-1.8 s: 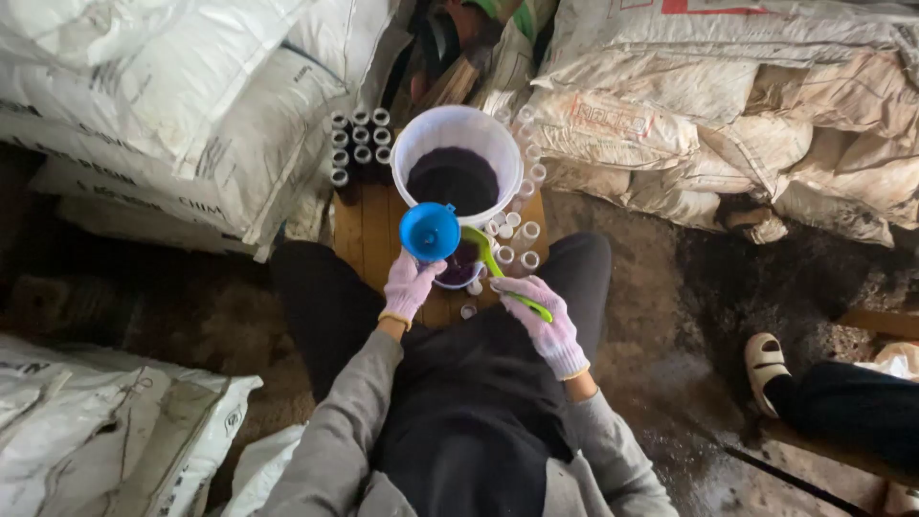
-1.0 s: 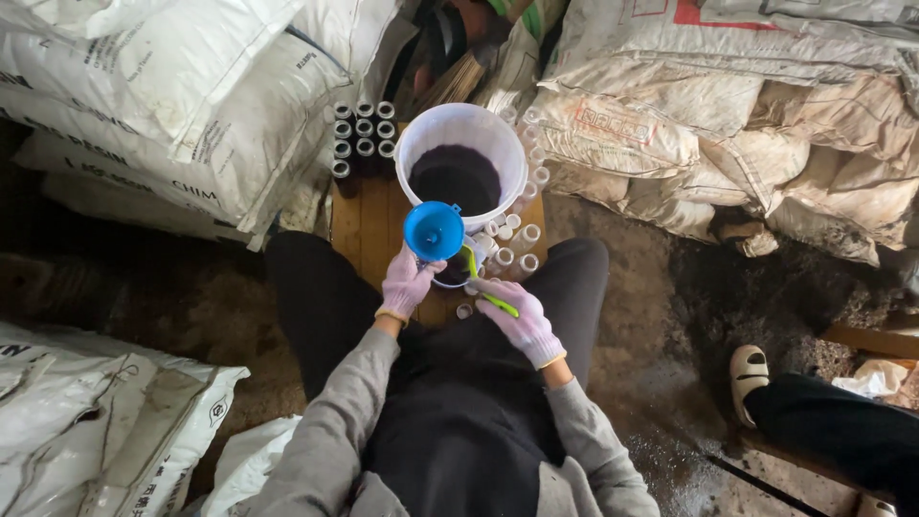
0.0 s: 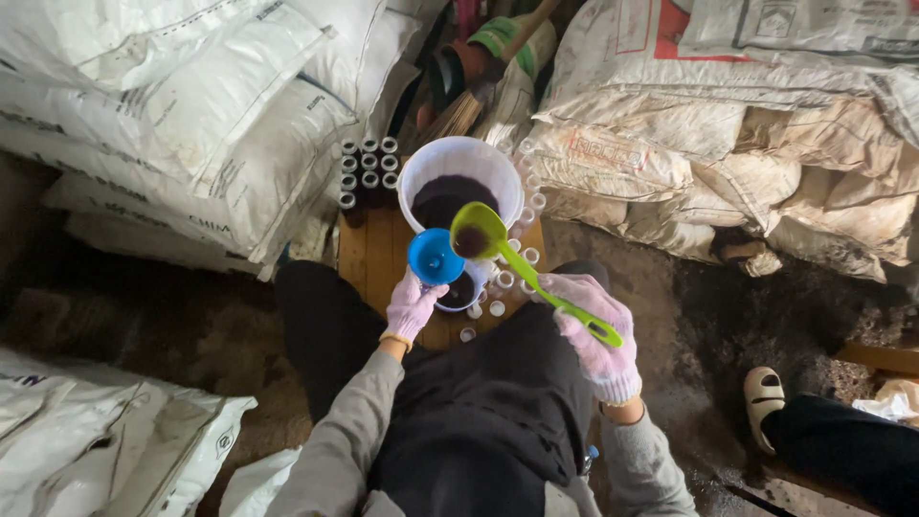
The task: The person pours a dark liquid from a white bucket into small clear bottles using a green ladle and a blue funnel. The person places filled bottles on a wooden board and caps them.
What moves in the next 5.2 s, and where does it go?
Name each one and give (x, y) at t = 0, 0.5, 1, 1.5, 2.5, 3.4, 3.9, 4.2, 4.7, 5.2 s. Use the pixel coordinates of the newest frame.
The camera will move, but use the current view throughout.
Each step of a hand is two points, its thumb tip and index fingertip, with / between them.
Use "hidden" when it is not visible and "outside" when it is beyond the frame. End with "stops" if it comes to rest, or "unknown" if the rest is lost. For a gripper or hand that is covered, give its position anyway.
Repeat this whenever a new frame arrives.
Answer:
green ladle: (520, 266) (505, 263) (533, 259) (515, 290) (485, 292) (487, 294) (528, 265) (492, 253) (515, 244) (477, 284)
right hand: (552, 319)/(537, 280) (547, 352)/(517, 315) (564, 308)/(548, 274) (550, 294)/(532, 285) (511, 280)/(506, 280) (509, 284)/(501, 281) (576, 278)/(561, 278) (535, 307)/(519, 293) (552, 276)/(539, 262) (473, 295)/(470, 285)

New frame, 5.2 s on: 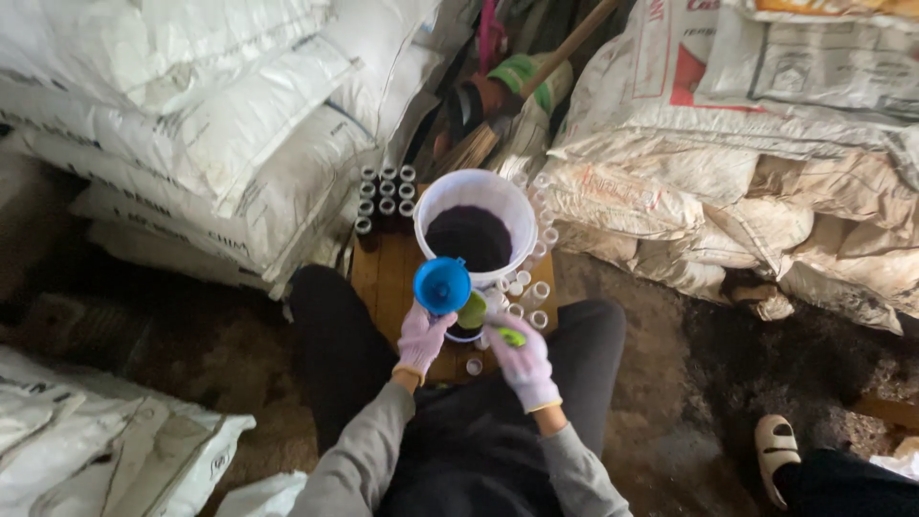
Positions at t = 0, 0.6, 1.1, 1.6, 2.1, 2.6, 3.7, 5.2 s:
green ladle: (488, 319) (487, 335) (493, 337) (493, 324) (485, 344) (493, 343) (481, 344) (484, 338)
left hand: (459, 309)/(444, 303) (456, 309)/(441, 304) (458, 310)/(444, 309) (458, 298)/(442, 290) (452, 318)/(438, 294) (446, 325)/(430, 305) (451, 316)/(436, 310) (446, 316)/(432, 292)
right hand: (484, 330)/(482, 319) (475, 332)/(469, 327) (476, 329)/(475, 322) (493, 332)/(491, 308) (478, 359)/(471, 339) (486, 353)/(475, 330) (470, 339)/(470, 331) (471, 355)/(463, 334)

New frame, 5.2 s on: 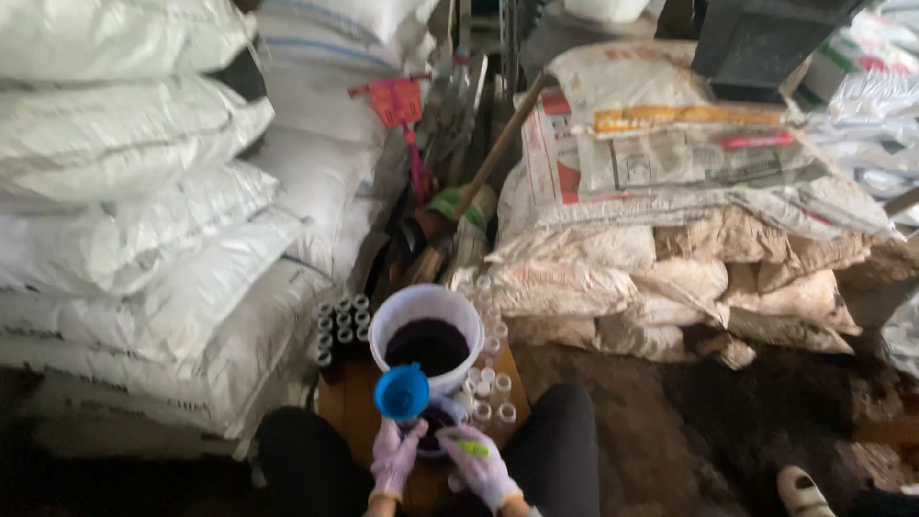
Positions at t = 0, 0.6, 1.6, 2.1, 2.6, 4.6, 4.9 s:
right hand: (449, 459)/(437, 440) (450, 459)/(441, 450) (470, 433)/(450, 432) (439, 464)/(431, 452) (435, 462)/(428, 453) (457, 440)/(453, 432) (462, 439)/(455, 427)

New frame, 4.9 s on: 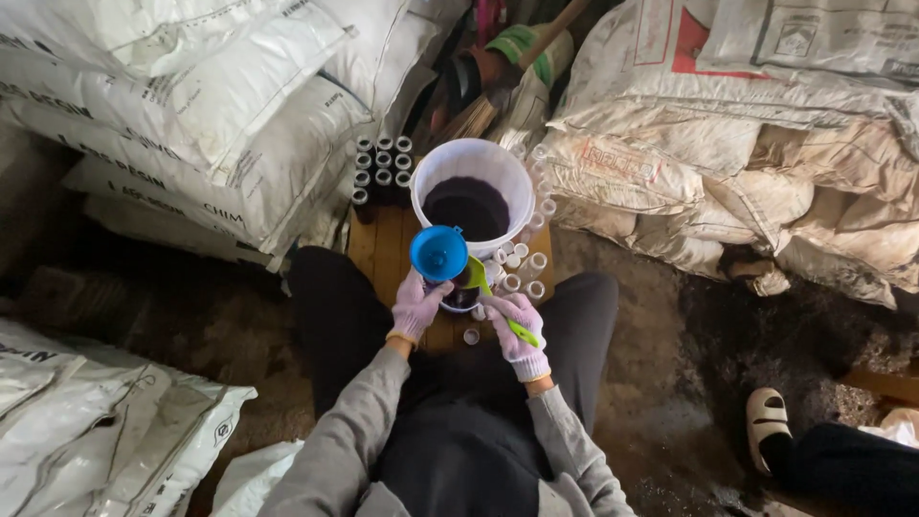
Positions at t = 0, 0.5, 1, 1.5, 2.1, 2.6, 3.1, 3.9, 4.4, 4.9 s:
green ladle: (492, 302) (485, 305) (497, 301) (546, 288) (526, 265) (533, 265) (527, 286) (481, 291) (472, 286) (491, 297)
right hand: (485, 312)/(480, 300) (474, 316)/(470, 304) (499, 292)/(492, 289) (588, 279)/(563, 279) (554, 303)/(534, 281) (554, 331)/(532, 301) (530, 297)/(520, 296) (467, 295)/(465, 292) (455, 284)/(458, 289) (486, 289)/(471, 288)

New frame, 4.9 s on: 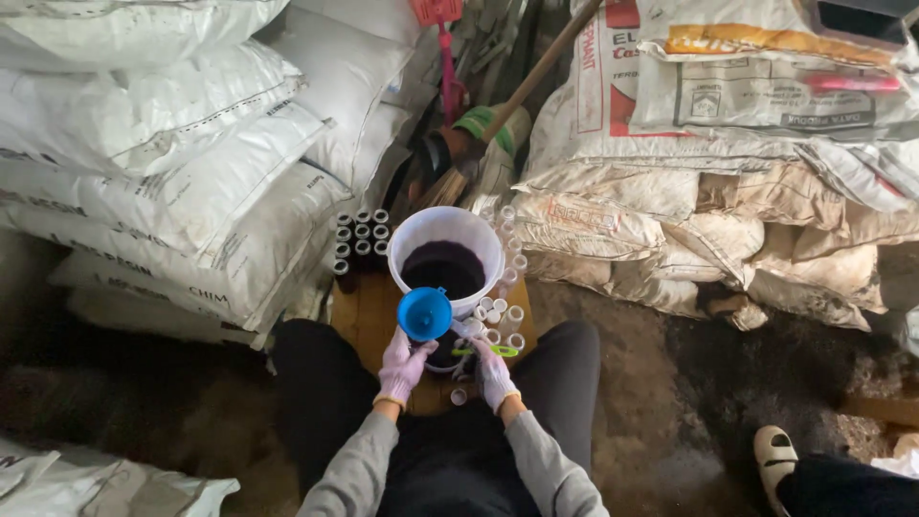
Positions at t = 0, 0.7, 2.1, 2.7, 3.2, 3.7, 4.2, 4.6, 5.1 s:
green ladle: (481, 349) (463, 355) (470, 356) (479, 361) (475, 360) (474, 355) (460, 367) (477, 360) (478, 358)
right hand: (475, 342)/(461, 342) (457, 362)/(444, 356) (482, 347)/(477, 341) (481, 357)/(467, 351) (471, 368)/(457, 356) (463, 365)/(458, 353) (447, 369)/(450, 364) (476, 365)/(470, 343) (481, 352)/(469, 345)

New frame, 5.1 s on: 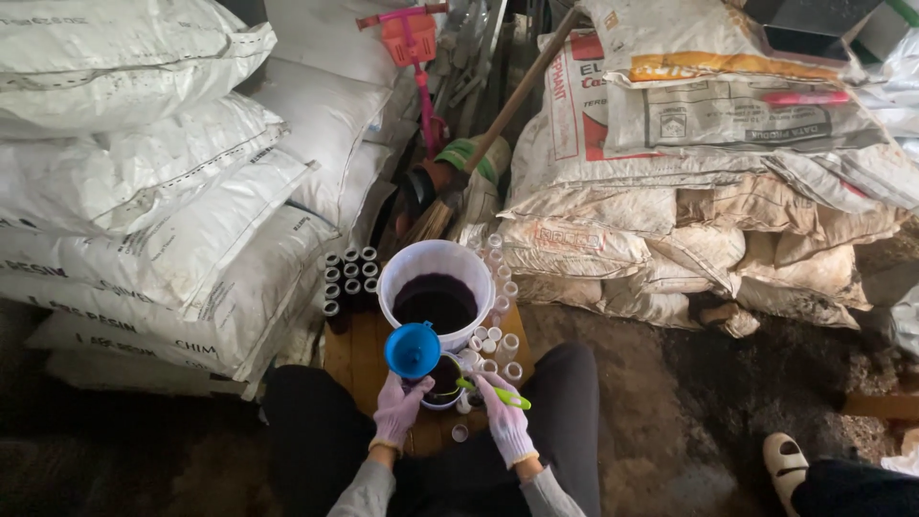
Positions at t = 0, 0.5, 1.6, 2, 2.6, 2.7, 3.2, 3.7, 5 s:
green ladle: (475, 388) (472, 391) (475, 388) (479, 387) (460, 400) (460, 402) (460, 397) (470, 389) (495, 345)
right hand: (478, 382)/(465, 375) (465, 395)/(455, 382) (467, 389)/(461, 371) (480, 382)/(468, 374) (452, 417)/(444, 402) (452, 419)/(445, 403) (451, 408)/(447, 399) (464, 392)/(457, 379) (508, 343)/(497, 337)

